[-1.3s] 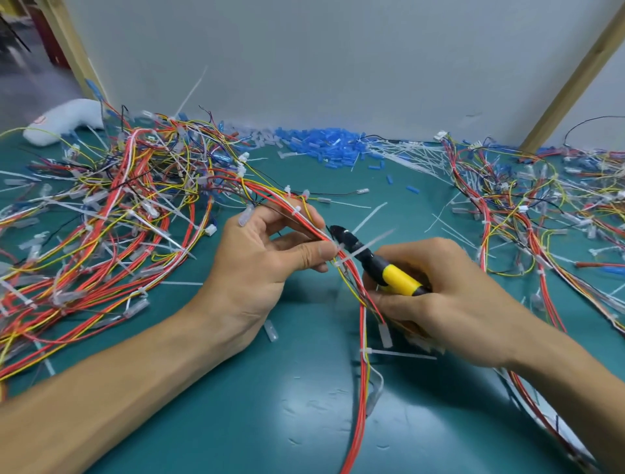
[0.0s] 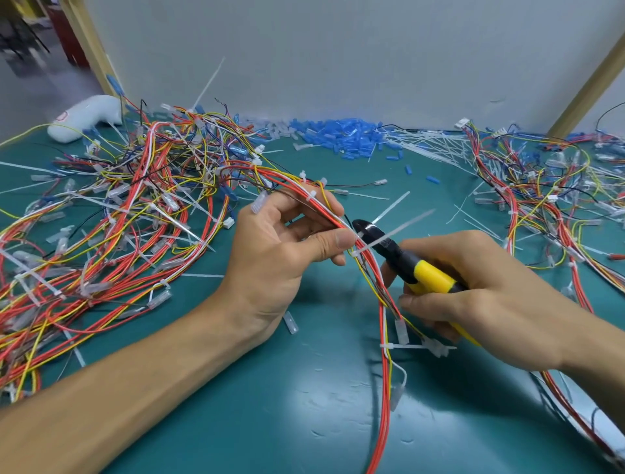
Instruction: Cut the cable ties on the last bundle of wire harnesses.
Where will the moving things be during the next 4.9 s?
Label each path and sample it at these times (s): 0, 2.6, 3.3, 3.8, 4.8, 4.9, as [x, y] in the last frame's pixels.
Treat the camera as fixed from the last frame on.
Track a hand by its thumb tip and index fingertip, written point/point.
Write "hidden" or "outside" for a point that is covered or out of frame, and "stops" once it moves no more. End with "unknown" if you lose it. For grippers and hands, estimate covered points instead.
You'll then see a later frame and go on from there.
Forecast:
yellow and black cutting pliers: [422, 272] [410, 255] [438, 231] [428, 250] [426, 246] [419, 253]
red and yellow wire harness: [371, 269] [381, 287] [381, 282] [368, 264] stops
left hand: [354, 239]/[339, 212] [348, 226]/[332, 204] [349, 228]/[335, 201] [335, 207]/[318, 195] [353, 221]/[348, 219] [352, 221]/[346, 218]
right hand: [401, 302]/[390, 288] [412, 294]/[409, 283] [412, 265]/[411, 255] [417, 273]/[418, 259] [406, 273]/[401, 254] [407, 278]/[404, 261]

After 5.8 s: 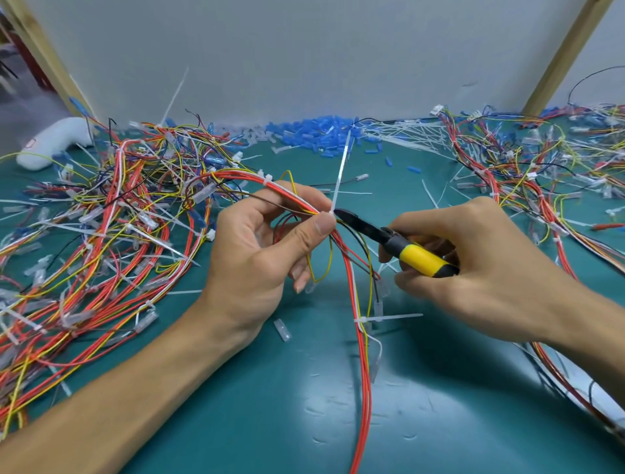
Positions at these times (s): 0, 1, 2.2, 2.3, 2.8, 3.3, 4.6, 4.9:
yellow and black cutting pliers: [410, 252] [416, 263] [415, 268] [413, 269] [419, 269] [438, 219] [441, 210] [432, 221]
red and yellow wire harness: [349, 264] [359, 270] [365, 280] [364, 283] [377, 285] [378, 265] [363, 224] [369, 254]
left hand: [329, 219]/[327, 212] [339, 232]/[338, 217] [347, 245]/[340, 229] [348, 245]/[341, 231] [360, 252]/[360, 247] [284, 202]/[308, 202] [342, 248]/[329, 265] [347, 277]/[348, 261]
right hand: [407, 275]/[401, 267] [403, 300]/[428, 285] [399, 301]/[374, 283] [397, 298]/[375, 279] [427, 297]/[412, 276] [417, 269]/[428, 244] [413, 257]/[435, 237] [409, 263]/[428, 242]

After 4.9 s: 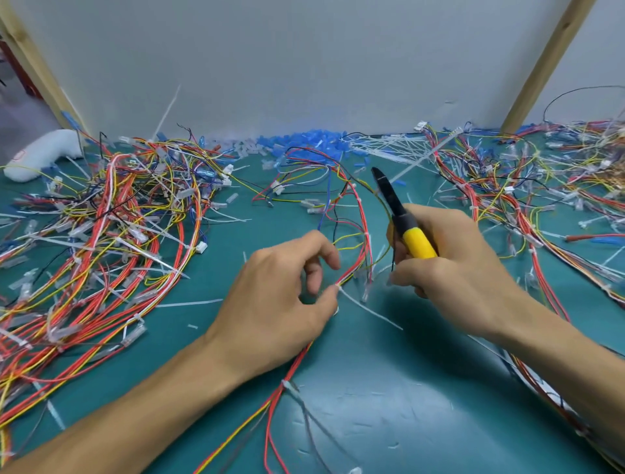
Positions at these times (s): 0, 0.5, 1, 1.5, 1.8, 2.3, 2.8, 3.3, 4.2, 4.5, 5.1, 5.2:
yellow and black cutting pliers: [412, 235] [383, 274] [388, 274] [386, 278] [386, 280] [385, 272] [393, 275] [444, 211] [415, 226] [397, 249] [430, 224] [424, 232]
red and yellow wire harness: [353, 266] [355, 281] [359, 282] [358, 286] [359, 284] [354, 294] [361, 287] [367, 285] [321, 243] [302, 234] [312, 236] [314, 232]
left hand: [333, 289]/[334, 273] [323, 247]/[336, 255] [328, 252]/[332, 256] [336, 254]/[335, 258] [336, 255]/[335, 260] [327, 247]/[323, 259] [325, 252]/[322, 263] [294, 239]/[290, 244] [309, 263]/[334, 262] [306, 231]/[325, 240] [322, 248]/[309, 223] [320, 245]/[302, 215]
right hand: [392, 275]/[409, 255] [381, 293]/[391, 279] [396, 311]/[406, 284] [399, 319]/[403, 289] [402, 321]/[405, 289] [382, 308]/[372, 278] [395, 289]/[401, 286] [429, 268]/[435, 237] [404, 256]/[398, 231] [398, 265]/[391, 253] [407, 237]/[408, 215] [398, 244]/[401, 225]

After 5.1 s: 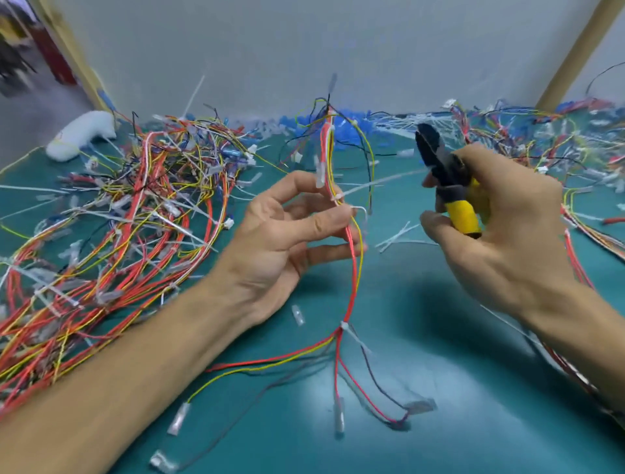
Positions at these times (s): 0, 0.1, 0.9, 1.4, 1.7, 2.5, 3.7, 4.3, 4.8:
yellow and black cutting pliers: [459, 200] [453, 208] [414, 242] [415, 242] [420, 237] [422, 237] [425, 253] [411, 254] [413, 254]
red and yellow wire harness: [340, 210] [341, 207] [344, 217] [342, 218] [339, 220] [349, 220] [361, 245] [354, 246] [353, 249]
left hand: [349, 223]/[337, 197] [348, 220]/[330, 190] [350, 223]/[328, 194] [345, 228]/[330, 202] [346, 228]/[330, 204] [347, 223]/[351, 209] [368, 252]/[367, 237] [359, 249]/[367, 237] [356, 256]/[377, 235]
right hand: [434, 213]/[436, 191] [425, 221]/[428, 202] [396, 257]/[407, 249] [400, 264]/[412, 253] [400, 264]/[407, 248] [402, 257]/[408, 247] [435, 265]/[415, 251] [429, 270]/[408, 247] [432, 269]/[411, 248]

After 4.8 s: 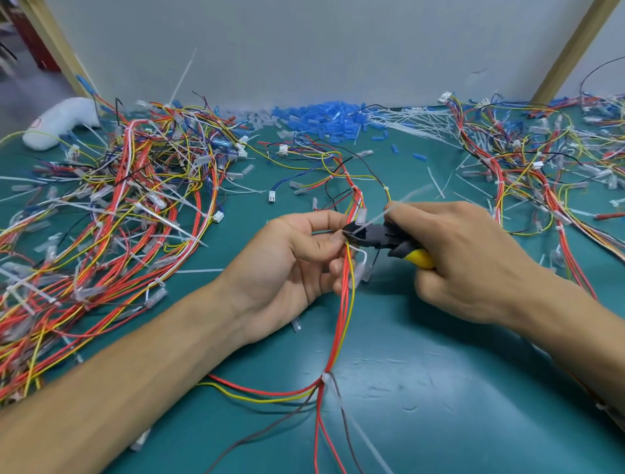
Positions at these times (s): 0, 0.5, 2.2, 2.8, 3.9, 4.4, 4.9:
yellow and black cutting pliers: [410, 248] [411, 253] [415, 248] [415, 250] [438, 207] [444, 201] [449, 198]
red and yellow wire harness: [349, 242] [348, 244] [347, 206] [351, 213] [389, 254] [351, 201] [331, 180]
left hand: [352, 249]/[373, 228] [351, 249]/[367, 229] [339, 202]/[325, 197] [346, 210]/[332, 207] [384, 307]/[398, 289] [340, 211]/[361, 191] [329, 191]/[307, 135]
right hand: [429, 263]/[408, 241] [433, 269]/[419, 249] [433, 318]/[395, 302] [436, 281]/[431, 260] [433, 259]/[435, 233] [439, 248]/[435, 225] [428, 240]/[423, 207]

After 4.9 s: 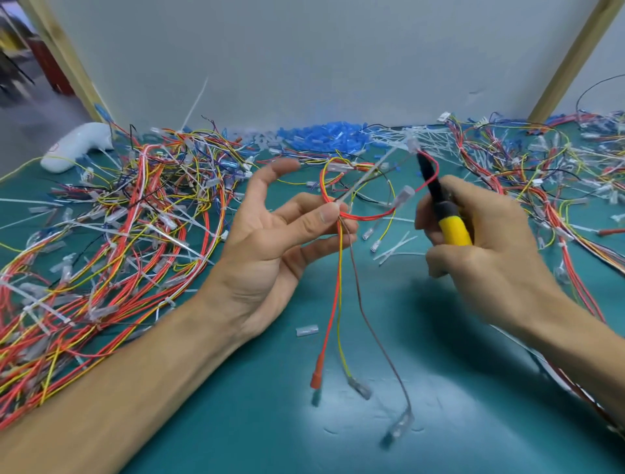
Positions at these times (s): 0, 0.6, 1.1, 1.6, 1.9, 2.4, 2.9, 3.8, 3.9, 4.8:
yellow and black cutting pliers: [449, 219] [419, 253] [414, 265] [412, 267] [412, 275] [452, 216] [442, 241] [454, 262] stops
red and yellow wire harness: [335, 203] [336, 214] [341, 219] [339, 221] [342, 223] [307, 198] [314, 196] [381, 232] [389, 234] [480, 146]
left hand: [334, 214]/[312, 160] [336, 218]/[333, 203] [344, 230]/[340, 204] [344, 229]/[342, 204] [344, 235]/[344, 212] [305, 221]/[322, 189] [295, 237]/[320, 199] [349, 251]/[368, 241] [350, 253]/[370, 242] [412, 264]/[411, 246]
right hand: [430, 260]/[424, 227] [425, 268]/[420, 257] [416, 284]/[404, 277] [418, 301]/[399, 280] [425, 301]/[418, 287] [437, 264]/[429, 235] [404, 248]/[437, 230] [359, 176]/[375, 179] [369, 169]/[377, 178] [494, 18]/[502, 34]

